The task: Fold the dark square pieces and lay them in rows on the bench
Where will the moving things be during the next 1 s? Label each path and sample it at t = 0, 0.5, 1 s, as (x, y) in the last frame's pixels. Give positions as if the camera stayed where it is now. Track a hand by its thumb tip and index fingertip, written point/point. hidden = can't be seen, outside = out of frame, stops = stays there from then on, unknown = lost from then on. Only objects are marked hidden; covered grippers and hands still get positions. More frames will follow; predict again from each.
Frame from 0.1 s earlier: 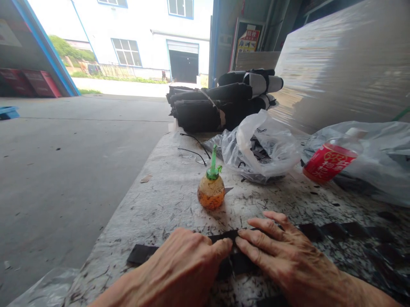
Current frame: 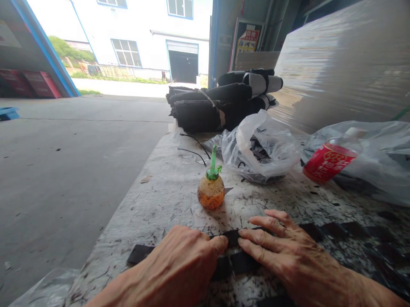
left hand: (203, 261)/(220, 268) (208, 253)/(215, 263) (223, 248)/(229, 248)
right hand: (256, 257)/(239, 246) (276, 239)/(253, 239) (286, 222)/(269, 211)

